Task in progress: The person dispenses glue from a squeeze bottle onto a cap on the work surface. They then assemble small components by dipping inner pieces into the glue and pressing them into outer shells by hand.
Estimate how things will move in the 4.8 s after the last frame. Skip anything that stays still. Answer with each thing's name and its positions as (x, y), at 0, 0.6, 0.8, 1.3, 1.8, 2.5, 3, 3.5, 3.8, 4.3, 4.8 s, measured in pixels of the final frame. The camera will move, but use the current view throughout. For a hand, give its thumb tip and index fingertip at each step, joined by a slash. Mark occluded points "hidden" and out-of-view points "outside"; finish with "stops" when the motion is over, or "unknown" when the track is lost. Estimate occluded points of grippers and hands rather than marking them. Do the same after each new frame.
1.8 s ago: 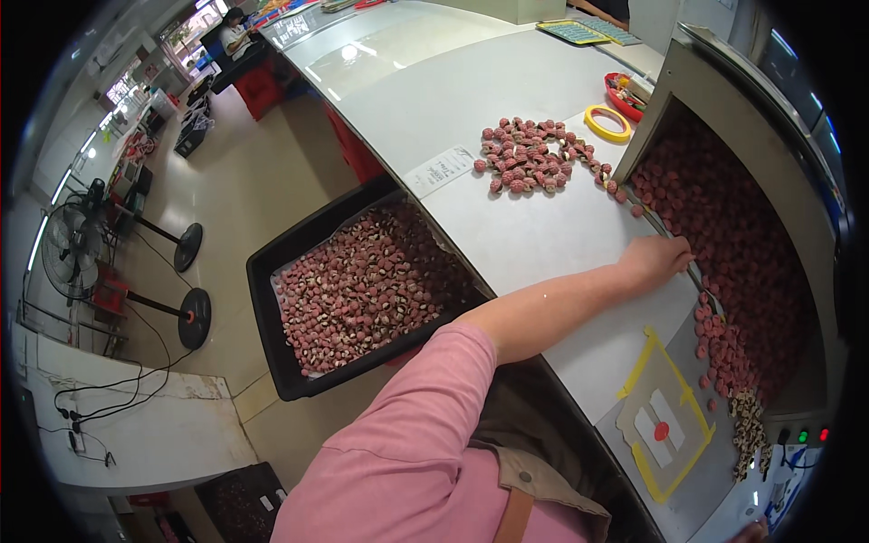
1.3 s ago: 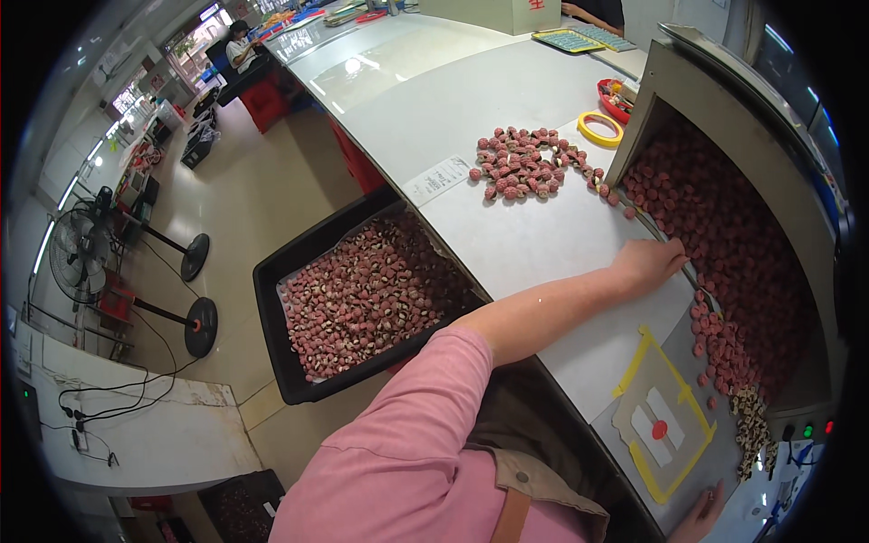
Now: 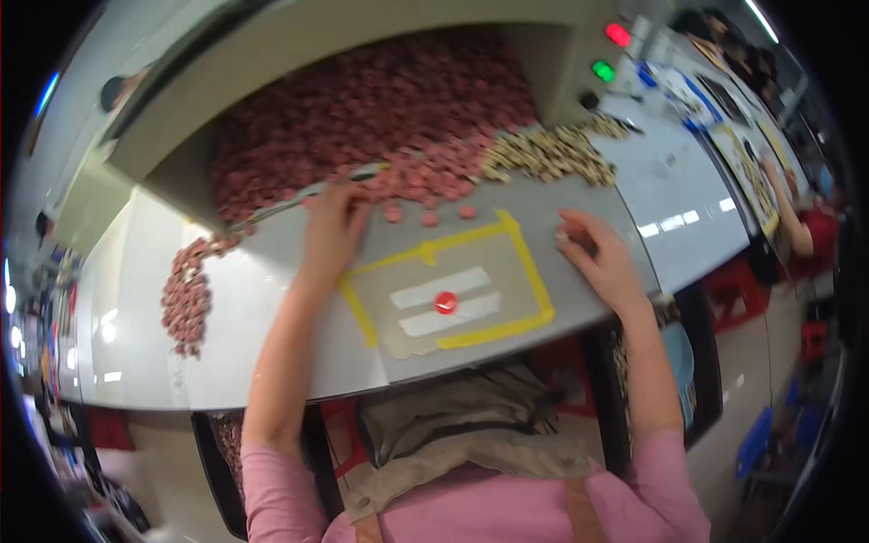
pink round outer shell: (356, 200) (366, 313) (387, 311) (395, 311) (399, 316) (416, 319) (417, 324) (418, 333) (419, 338) (420, 347) hidden
small cream and black inner piece: (561, 238) (553, 240) (554, 242) (445, 307) (437, 312) (444, 307) (424, 322) (428, 343) (432, 344) (415, 348) hidden
left hand: (362, 206)/(358, 192) (352, 316)/(363, 297) (368, 316)/(384, 293) (374, 318)/(388, 291) (384, 325)/(391, 295) (403, 325)/(414, 305) (413, 338)/(414, 314) (410, 343)/(399, 292) (413, 345)/(403, 295) (408, 345)/(409, 300) (342, 311)/(339, 295)
right hand: (568, 248)/(567, 217) (564, 247)/(562, 232) (563, 247)/(562, 234) (459, 312)/(449, 299) (454, 314)/(443, 304) (449, 315)/(445, 296) (427, 334)/(429, 314) (422, 374)/(415, 332) (418, 370)/(418, 336) (419, 367)/(413, 331) (470, 312)/(465, 307)

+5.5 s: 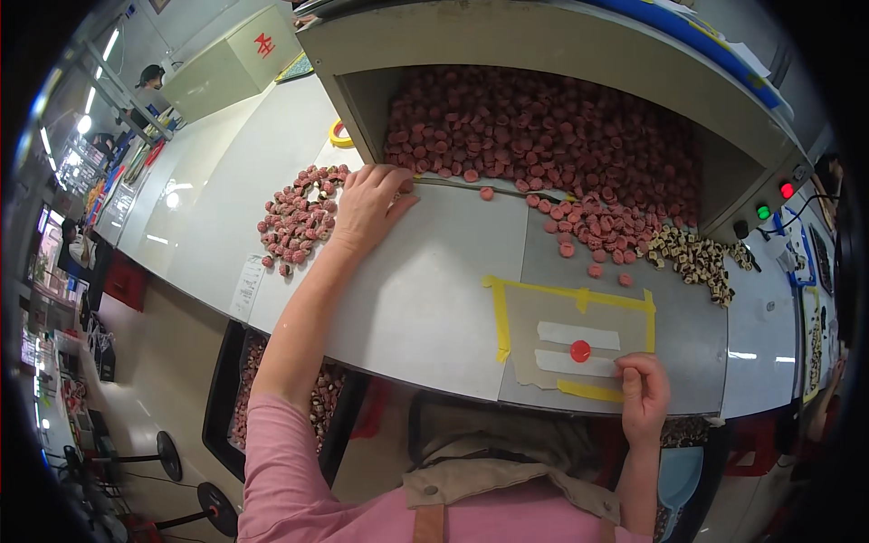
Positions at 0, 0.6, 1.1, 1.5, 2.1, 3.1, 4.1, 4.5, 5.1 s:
translucent glue squeeze bottle: (772, 313) (772, 313) (772, 313) (776, 320) (638, 385) (623, 376) hidden hidden hidden
left hand: (407, 196)/(404, 180) (330, 181)/(328, 174) (464, 194)/(468, 189) (523, 239)/(525, 236) (537, 242)/(536, 235) (539, 239)/(536, 231) (557, 248)/(552, 242) (570, 230)/(566, 226) (568, 236)/(566, 230)
right hand: (628, 369)/(623, 367) (660, 392)/(660, 386) (763, 301)/(786, 312) (770, 313)/(773, 316) (626, 407)/(640, 380) (615, 397)/(630, 368) (764, 336)/(774, 331) unknown

